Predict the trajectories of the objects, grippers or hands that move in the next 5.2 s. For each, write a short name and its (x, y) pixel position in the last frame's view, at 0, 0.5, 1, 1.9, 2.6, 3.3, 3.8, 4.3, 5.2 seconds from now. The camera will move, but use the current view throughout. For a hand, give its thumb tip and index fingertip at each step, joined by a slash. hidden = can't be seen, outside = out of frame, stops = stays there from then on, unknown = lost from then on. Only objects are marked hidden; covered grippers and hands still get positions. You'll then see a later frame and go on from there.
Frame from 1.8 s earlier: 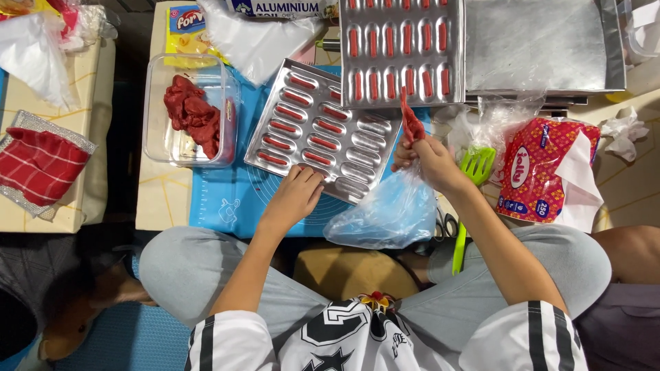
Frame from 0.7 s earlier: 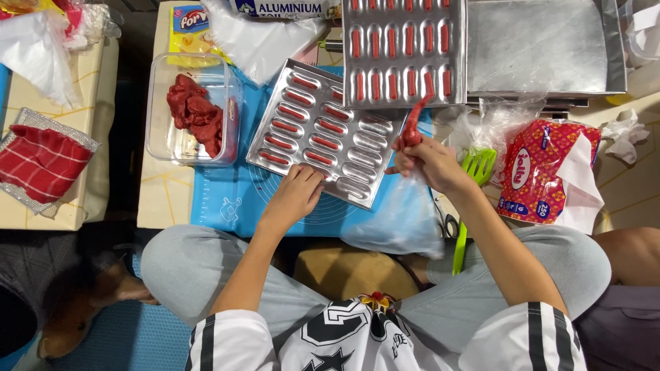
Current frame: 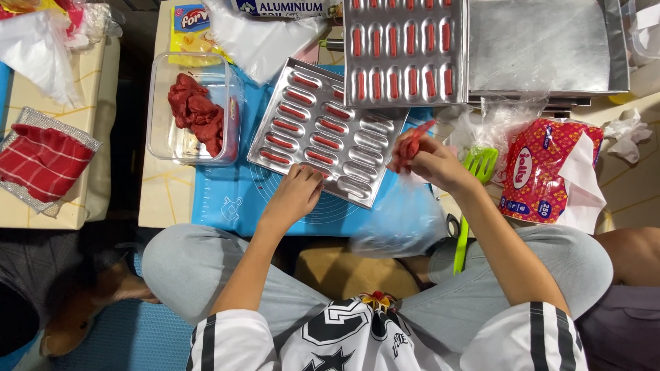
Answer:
clear piping bag with red dough: (408, 185) (413, 185) (421, 189) (426, 191) (422, 207) (435, 209) (444, 212) (452, 195) (451, 185)
left hand: (321, 187)/(321, 182) (321, 187)/(320, 182) (321, 186)/(320, 181) (322, 192)/(323, 191) (331, 201)/(331, 198) (318, 188)/(317, 182) (313, 186)/(313, 175) (311, 180)/(316, 165) (314, 182)/(320, 169)
right hand: (410, 162)/(401, 149) (414, 156)/(410, 151) (415, 153)/(404, 150) (412, 150)/(411, 154) (412, 147)/(405, 164) (381, 178)/(391, 171) (361, 181)/(380, 173) (360, 181)/(378, 171) (362, 179)/(383, 175)

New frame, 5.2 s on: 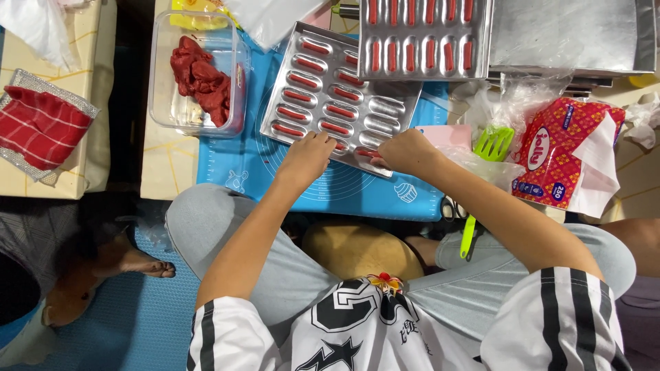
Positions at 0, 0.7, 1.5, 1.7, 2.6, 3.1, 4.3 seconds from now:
clear piping bag with red dough: (466, 165) (466, 159) (469, 153) (469, 151) (471, 144) (480, 147) (469, 144)
right hand: (374, 157)/(395, 154) (379, 158)/(401, 161) (392, 153)/(408, 163) (394, 153)/(408, 163) (391, 161)/(409, 159) (405, 136)/(400, 130) (388, 143)/(385, 129)

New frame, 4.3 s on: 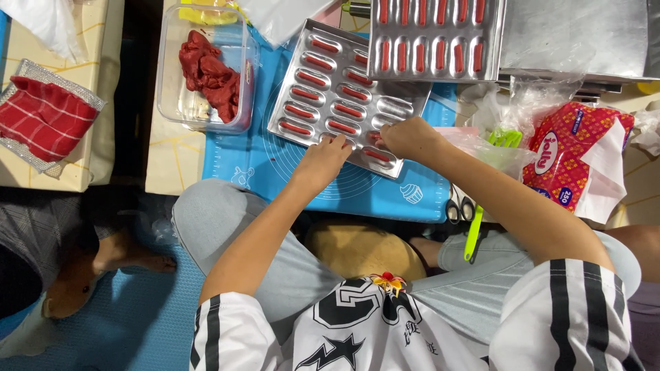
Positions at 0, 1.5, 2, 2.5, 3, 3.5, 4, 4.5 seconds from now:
clear piping bag with red dough: (476, 147) (479, 140) (478, 136) (482, 142) (481, 142) (487, 143) (498, 144) (463, 190)
right hand: (394, 143)/(392, 130) (401, 142)/(409, 149) (405, 142)/(413, 149) (407, 141)/(394, 130) (404, 146)/(396, 140) (403, 143)/(404, 140) (407, 142)/(412, 138) (417, 173)/(414, 162)

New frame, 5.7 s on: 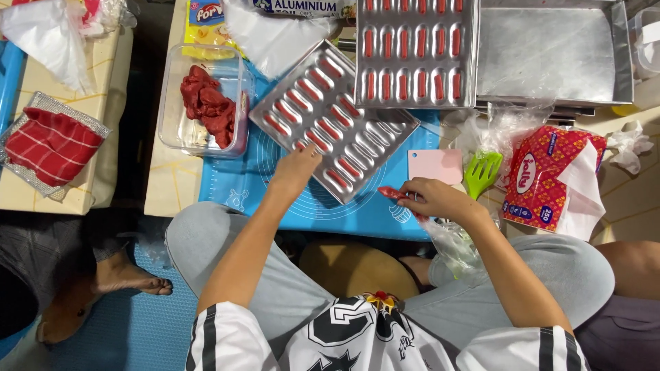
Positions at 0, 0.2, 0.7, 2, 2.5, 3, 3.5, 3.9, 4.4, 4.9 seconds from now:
clear piping bag with red dough: (435, 225) (414, 220) (381, 205) (392, 199) (396, 205) (394, 203) (395, 203) (396, 219) (397, 214) (397, 229)
pink plastic dough scraper: (435, 166) (435, 166) (430, 170) (430, 161) (431, 163) (430, 204) (431, 203) (413, 198) (424, 194) (406, 206)
left hand: (305, 167)/(316, 164) (296, 158)/(309, 155) (374, 211)/(377, 193) (406, 246)/(425, 240) (379, 217)/(389, 201) (368, 212)/(387, 193) (388, 222)/(389, 200) (381, 242)/(379, 208) (397, 241)/(395, 247) (397, 249)/(401, 250)
right hand: (401, 208)/(404, 201) (405, 191)/(412, 186) (426, 188)/(430, 139) (424, 166)/(427, 160) (426, 169)/(429, 160) (418, 213)/(417, 204) (429, 213)/(432, 206) (410, 204)/(407, 200) (423, 197)/(410, 188) (404, 210)/(389, 202)

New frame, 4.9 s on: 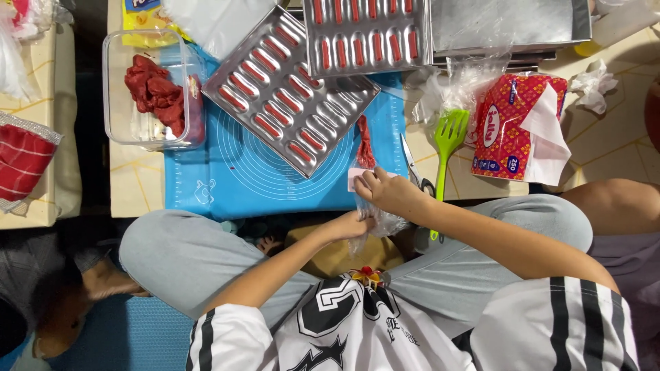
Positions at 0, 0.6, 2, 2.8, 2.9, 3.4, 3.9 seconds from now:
clear piping bag with red dough: (371, 204) (367, 200) (374, 187) (377, 191) (378, 191) (379, 195) (380, 196)
pink plastic dough scraper: (363, 179) (355, 171) (366, 164) (365, 160) stops
left hand: (374, 224)/(378, 225) (371, 221)/(361, 233) (390, 205)/(392, 207) (380, 210)/(376, 221) (379, 213)/(371, 223) (383, 220)/(371, 230) (386, 227)/(376, 236)
right hand: (374, 184)/(359, 178) (366, 175)/(351, 170) (392, 169)/(373, 158) (386, 165)/(370, 158) stops

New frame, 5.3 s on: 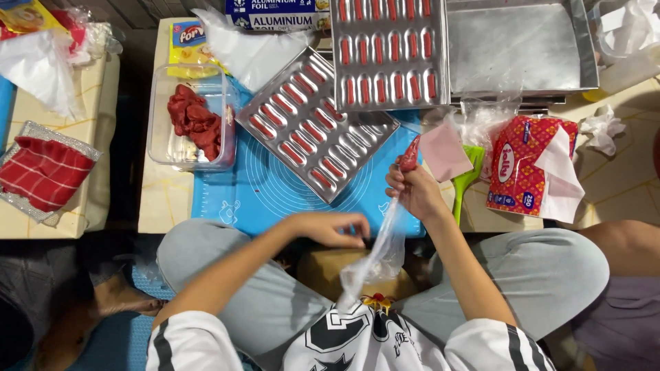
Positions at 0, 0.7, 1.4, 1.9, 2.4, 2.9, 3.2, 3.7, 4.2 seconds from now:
clear piping bag with red dough: (392, 211) (400, 229) (431, 202) (451, 165) (453, 163) stops
left hand: (359, 247)/(363, 238) (304, 185)/(311, 175) (319, 194)/(327, 181) (314, 193)/(327, 183) stops
right hand: (399, 172)/(397, 158) (409, 163)/(393, 183) (373, 167)/(392, 161) (363, 158)/(380, 145) (367, 156)/(379, 141) (371, 156)/(379, 141) (372, 156)/(379, 141) (377, 156)/(380, 142) (382, 153)/(386, 146)

